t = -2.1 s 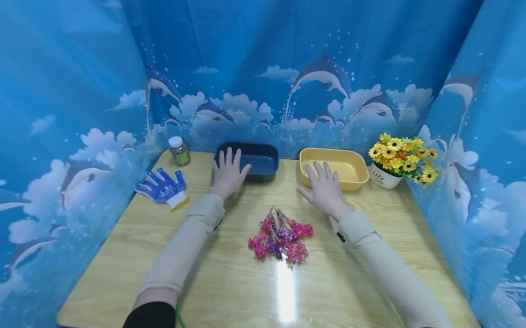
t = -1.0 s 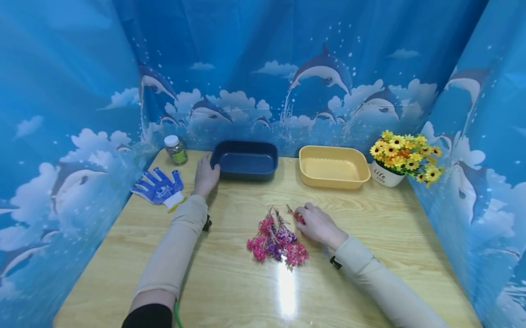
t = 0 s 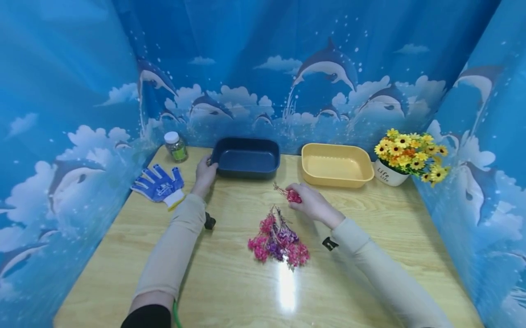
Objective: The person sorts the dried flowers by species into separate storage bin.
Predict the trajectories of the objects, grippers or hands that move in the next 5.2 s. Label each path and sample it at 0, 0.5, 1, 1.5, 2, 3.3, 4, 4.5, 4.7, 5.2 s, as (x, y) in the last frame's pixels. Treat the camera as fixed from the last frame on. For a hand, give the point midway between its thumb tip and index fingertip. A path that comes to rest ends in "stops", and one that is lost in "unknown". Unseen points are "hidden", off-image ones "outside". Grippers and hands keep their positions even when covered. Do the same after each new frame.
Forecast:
small pink dried flower sprig: (291, 195) (275, 172) (259, 157) (245, 154) (237, 152) (232, 165) stops
branching bright pink dried flower sprig: (261, 241) (261, 241) (261, 241) (261, 241) (261, 241) (261, 241) (260, 244) (254, 234) (250, 225) (255, 197)
right hand: (287, 197) (270, 174) (254, 160) (241, 158) (233, 156) (250, 185) (261, 235) (263, 229) (261, 223) (262, 202)

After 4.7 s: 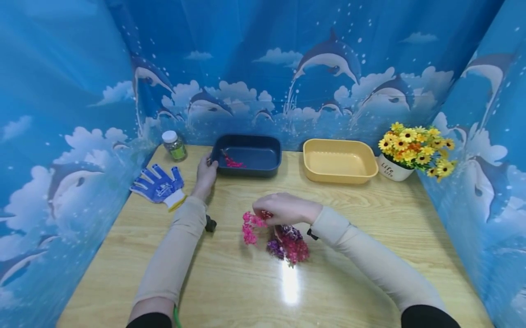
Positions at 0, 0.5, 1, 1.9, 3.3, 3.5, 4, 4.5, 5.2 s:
branching bright pink dried flower sprig: (251, 225) (256, 195) (257, 181) (254, 152) (240, 154) (237, 155) (241, 158) stops
right hand: (262, 222) (263, 201) (263, 181) (262, 155) (245, 154) (243, 155) (250, 146) (261, 165) (275, 221)

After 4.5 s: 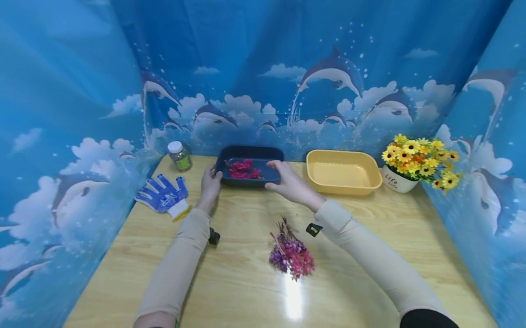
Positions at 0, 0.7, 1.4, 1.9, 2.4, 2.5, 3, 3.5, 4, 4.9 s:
dusty pink dried flower sprig: (299, 261) (299, 261) (290, 256) (291, 253) (298, 252) (300, 250) (299, 234) (290, 200) (277, 176) (264, 160)
right hand: (264, 174) (279, 231) (287, 262) (291, 259) (291, 246) (291, 244) (290, 227) (282, 195) (269, 171) (260, 160)

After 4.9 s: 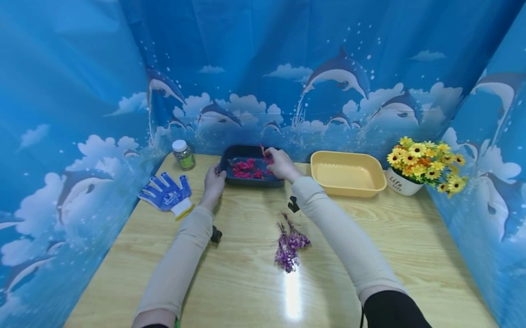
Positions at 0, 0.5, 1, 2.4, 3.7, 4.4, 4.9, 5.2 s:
dusty pink dried flower sprig: (268, 160) (268, 163) (274, 174) stops
purple dried flower sprig: (300, 239) (300, 239) (300, 239) (300, 239) (301, 238) (311, 204) (315, 164) (320, 156)
left hand: (220, 167) (220, 168) (220, 167) (222, 159) (295, 227) (300, 207) (307, 175) (312, 163)
right hand: (264, 160) (265, 163) (266, 161) (365, 166) (385, 180) (370, 181) stops

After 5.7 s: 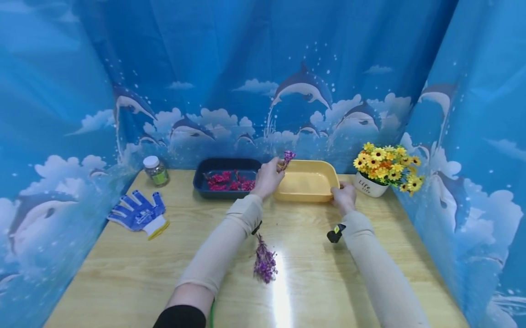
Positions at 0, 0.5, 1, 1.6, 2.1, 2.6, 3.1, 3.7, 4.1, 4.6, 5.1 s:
purple dried flower sprig: (288, 158) (284, 162) (294, 178) stops
purple dried flower sprig: (264, 261) (264, 261) (264, 261) (264, 261) (264, 261) (265, 261) (267, 262) (278, 240) (277, 223) (276, 184) (277, 168)
left hand: (284, 167) (280, 172) (278, 170) (293, 198) (270, 238) (261, 253) (261, 251) (272, 242) (272, 229) (275, 192) (278, 177)

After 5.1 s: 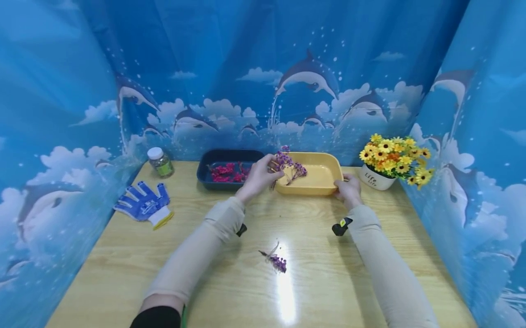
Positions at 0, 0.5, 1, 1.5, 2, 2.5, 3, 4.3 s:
purple dried flower sprig: (281, 161) (294, 159) (303, 169) (305, 174) (308, 182) stops
left hand: (282, 170) (292, 164) (296, 173) (298, 178) (298, 176) (296, 187) (298, 238) (278, 265)

